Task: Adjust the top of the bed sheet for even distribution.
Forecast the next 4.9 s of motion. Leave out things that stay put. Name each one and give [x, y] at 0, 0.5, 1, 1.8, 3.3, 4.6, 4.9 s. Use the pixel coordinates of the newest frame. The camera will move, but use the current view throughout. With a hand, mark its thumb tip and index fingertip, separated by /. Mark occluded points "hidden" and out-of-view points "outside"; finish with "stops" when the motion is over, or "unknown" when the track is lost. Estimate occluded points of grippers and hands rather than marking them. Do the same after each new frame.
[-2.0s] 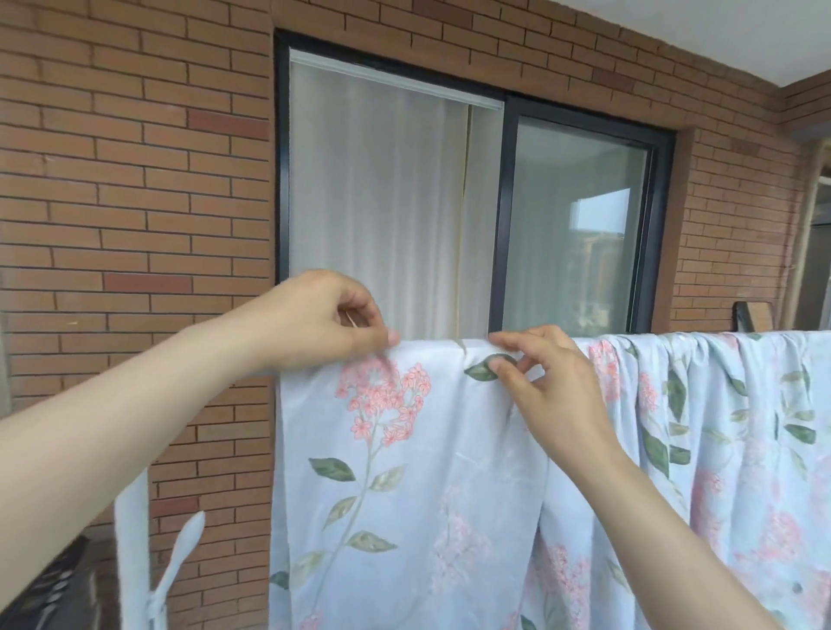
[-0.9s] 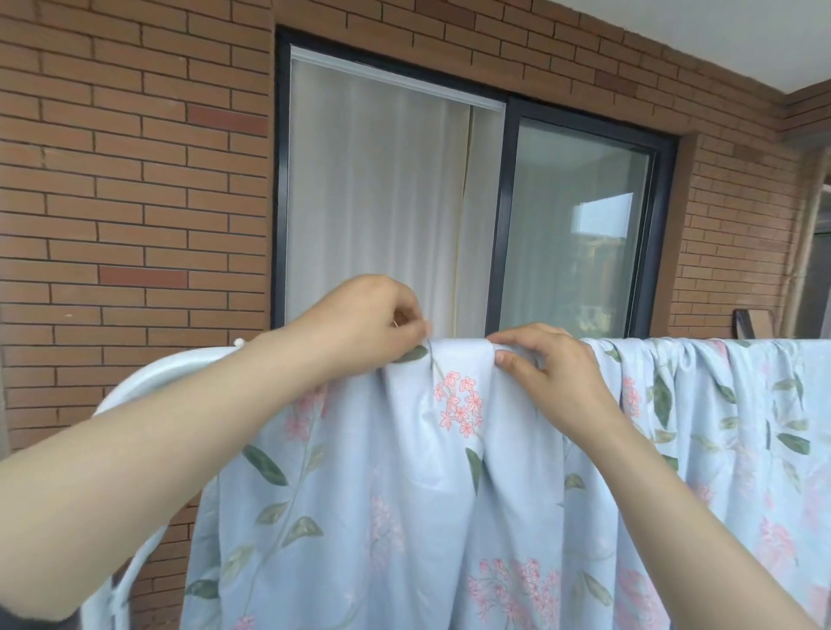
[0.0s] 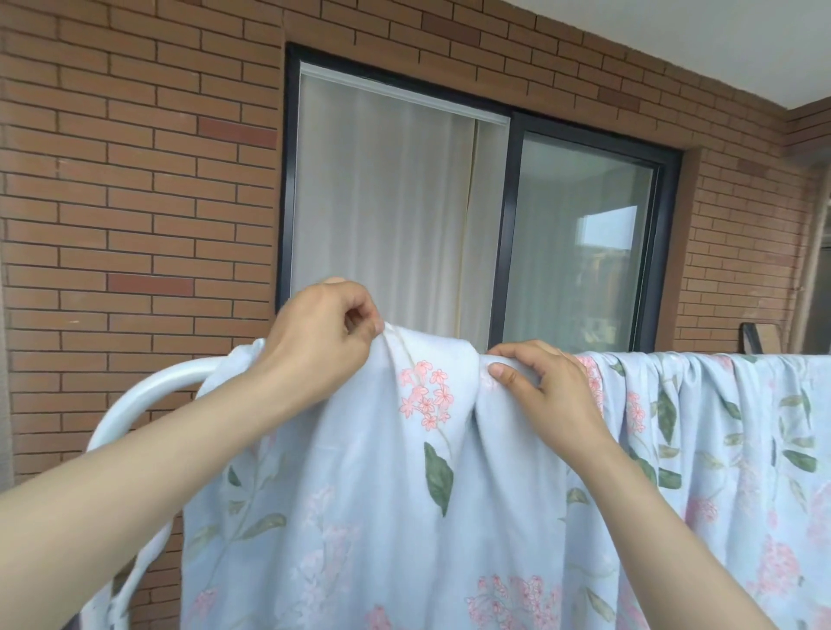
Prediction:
light blue floral bed sheet: [519, 494] [509, 498] [507, 500] [497, 501] [395, 498] [352, 506] [343, 509]
left hand: [376, 322]/[374, 332] [460, 355]/[447, 347] [406, 361]/[384, 350] [387, 358]/[369, 352] [243, 329]/[237, 320] [57, 386]/[64, 397] [207, 359]/[215, 353]
right hand: [495, 361]/[484, 354] [494, 361]/[483, 353] [490, 360]/[481, 354] [495, 361]/[486, 355] [328, 369]/[340, 356] stops

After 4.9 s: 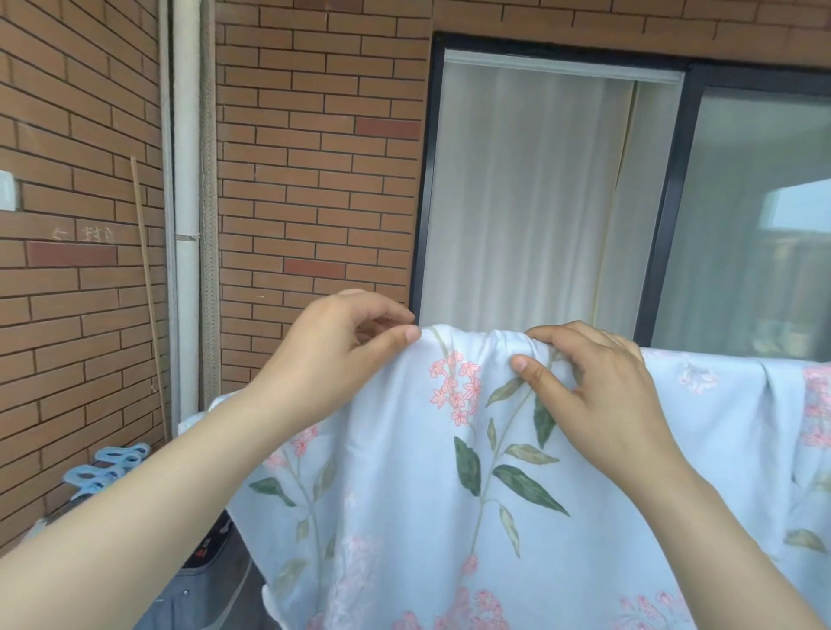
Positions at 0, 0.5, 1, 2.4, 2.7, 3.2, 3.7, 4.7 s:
light blue floral bed sheet: [539, 494] [543, 494] [624, 510] [742, 518] [743, 517] [738, 516] [745, 524] [680, 519]
left hand: [414, 332]/[418, 327] [362, 326]/[360, 337] [626, 353]/[613, 344] [711, 339]/[669, 322] [733, 346]/[709, 351] [636, 329]/[624, 335] [751, 342]/[723, 346] [594, 337]/[577, 339]
right hand: [519, 353]/[519, 339] [537, 349]/[530, 335] [696, 385]/[678, 367] [792, 376]/[765, 363] outside outside/[800, 358] outside [686, 351]/[660, 330]

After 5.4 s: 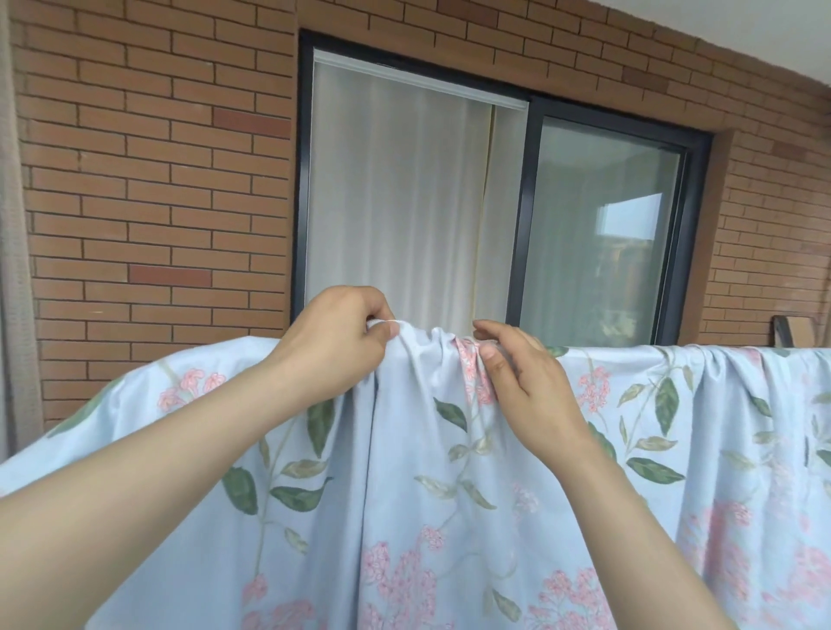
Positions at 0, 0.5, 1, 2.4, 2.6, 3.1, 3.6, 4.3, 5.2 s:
light blue floral bed sheet: [467, 491] [444, 486] [442, 489] [389, 507] [387, 511] [352, 517] [386, 510] [359, 522] [253, 599]
left hand: [396, 317]/[390, 332] [319, 329]/[316, 337] [356, 337]/[343, 346] [299, 338]/[294, 345] [277, 321]/[275, 332] [185, 351]/[191, 349] [255, 321]/[251, 337] [197, 374]/[212, 360] [142, 423]/[167, 389]
right hand: [486, 344]/[471, 325] [481, 343]/[466, 358] [449, 349]/[434, 354] [349, 353]/[345, 348] [348, 355]/[344, 350] [350, 353]/[347, 349] [343, 353]/[341, 351] [338, 365]/[331, 341] [252, 354]/[261, 342]

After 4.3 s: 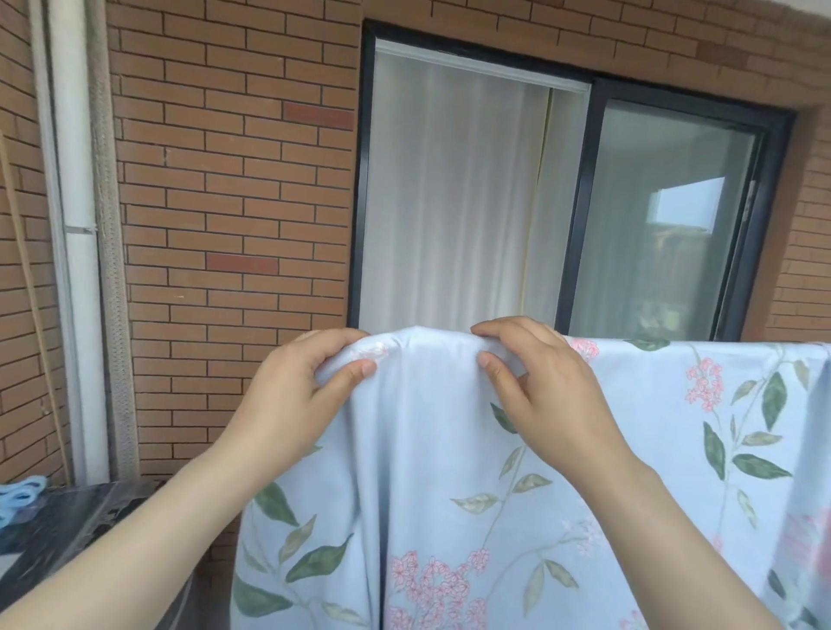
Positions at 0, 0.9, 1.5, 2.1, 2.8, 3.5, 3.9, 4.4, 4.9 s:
light blue floral bed sheet: [526, 494] [454, 551] [283, 590] [320, 598] [163, 598] outside [126, 629] outside outside
left hand: [370, 358]/[382, 345] [334, 398]/[346, 370] [196, 574]/[236, 523] [225, 601]/[294, 508] outside outside outside outside outside
right hand: [489, 353]/[476, 331] [421, 341]/[415, 330] [229, 550]/[300, 486] outside/[241, 614] outside outside outside outside outside

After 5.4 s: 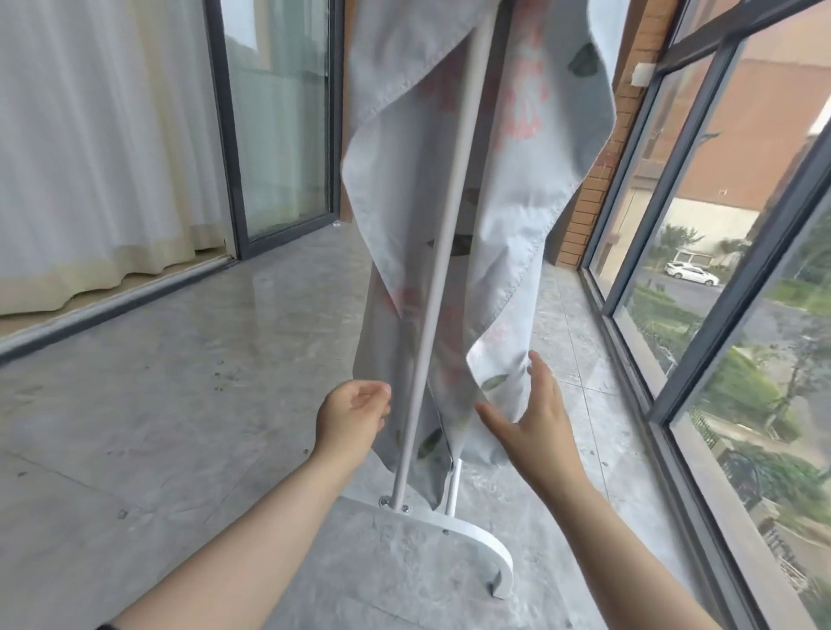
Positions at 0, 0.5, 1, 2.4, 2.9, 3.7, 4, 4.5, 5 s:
light blue floral bed sheet: [474, 208] [474, 208] [478, 222] [431, 281] [453, 329] [451, 366] [464, 367] [467, 373] [470, 350]
left hand: [386, 386]/[388, 388] [397, 367]/[411, 364] [356, 331]/[351, 327] [359, 487]/[359, 485] [373, 529]/[376, 508] [381, 580]/[371, 577] [383, 575]/[367, 581] [384, 584]/[369, 588] [371, 558]/[357, 550]
right hand: [479, 401]/[527, 348] [480, 416]/[521, 369] [498, 394]/[487, 400] [428, 495]/[440, 512] [440, 557]/[446, 564] [404, 574]/[423, 603] [406, 580]/[413, 606] [398, 584]/[410, 610] [430, 566]/[433, 566]

